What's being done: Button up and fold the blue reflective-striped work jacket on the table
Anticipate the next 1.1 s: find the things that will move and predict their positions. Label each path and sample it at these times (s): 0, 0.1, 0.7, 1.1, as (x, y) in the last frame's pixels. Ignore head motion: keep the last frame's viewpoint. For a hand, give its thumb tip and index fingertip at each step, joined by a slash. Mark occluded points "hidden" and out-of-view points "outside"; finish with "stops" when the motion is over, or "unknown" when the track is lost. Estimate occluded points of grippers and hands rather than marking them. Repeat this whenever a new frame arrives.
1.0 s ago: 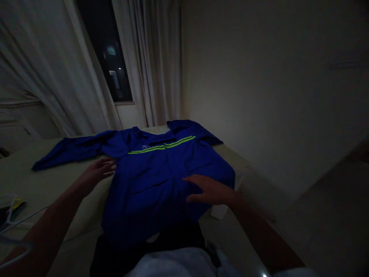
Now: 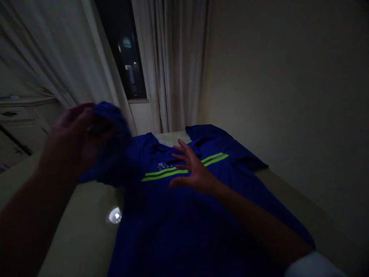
blue work jacket with reflective stripes: (194, 212) (193, 207) (190, 203) (190, 201)
right hand: (171, 184)/(175, 144) (166, 156)/(170, 132) (221, 150)/(224, 148) (236, 145)/(240, 141)

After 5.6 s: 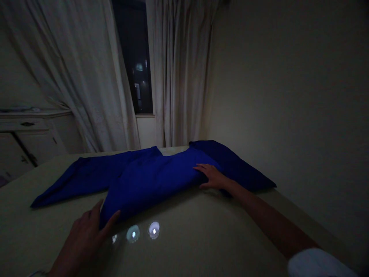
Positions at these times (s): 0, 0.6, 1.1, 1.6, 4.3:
blue work jacket with reflective stripes: (159, 181) (182, 237) (184, 236) (231, 214) (188, 220)
right hand: (200, 185)/(194, 168) (242, 216)/(239, 210) (250, 219)/(244, 208) (266, 169)/(255, 151) (216, 179)/(213, 175)

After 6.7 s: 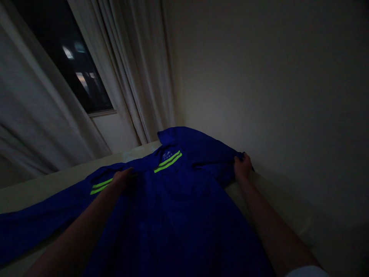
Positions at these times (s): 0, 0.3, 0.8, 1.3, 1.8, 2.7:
blue work jacket with reflective stripes: (170, 212) (170, 210) (166, 228) (148, 250) (148, 250) (149, 256)
left hand: (136, 161)/(135, 164) (132, 153)/(131, 148) (140, 193)/(139, 184) outside/(141, 267) outside/(140, 265) outside
right hand: (235, 156)/(242, 151) (235, 156)/(241, 151) (237, 153)/(243, 149) outside outside outside

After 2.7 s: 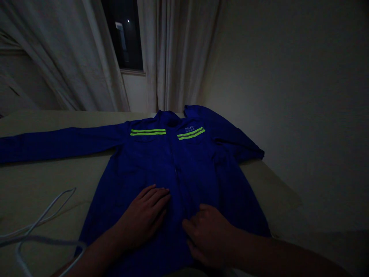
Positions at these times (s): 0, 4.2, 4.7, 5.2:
blue work jacket with reflective stripes: (174, 185) hidden (180, 166) (174, 168)
right hand: (187, 245)/(189, 234) (173, 137)/(172, 131) (193, 124)/(202, 119) (203, 123)/(201, 118)

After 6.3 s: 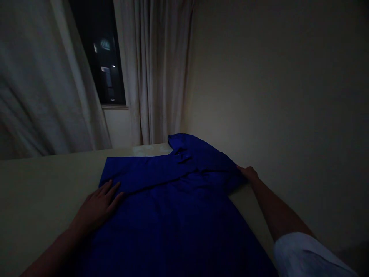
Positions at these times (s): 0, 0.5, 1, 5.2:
blue work jacket with reflective stripes: (173, 215) (170, 213) (156, 223) (199, 164)
right hand: (237, 166)/(245, 168) (242, 150)/(240, 148) (153, 195)/(148, 183) (206, 150)/(209, 145)

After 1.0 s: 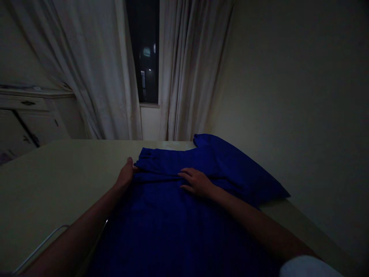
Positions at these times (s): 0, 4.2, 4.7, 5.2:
blue work jacket with reflective stripes: (182, 212) (224, 168) (232, 171) (201, 209)
folded blue garment: (242, 163) (242, 163) (254, 200) hidden
right hand: (180, 186)/(177, 174) (235, 154)/(238, 150) (262, 188)/(256, 187) (266, 220)/(256, 203)

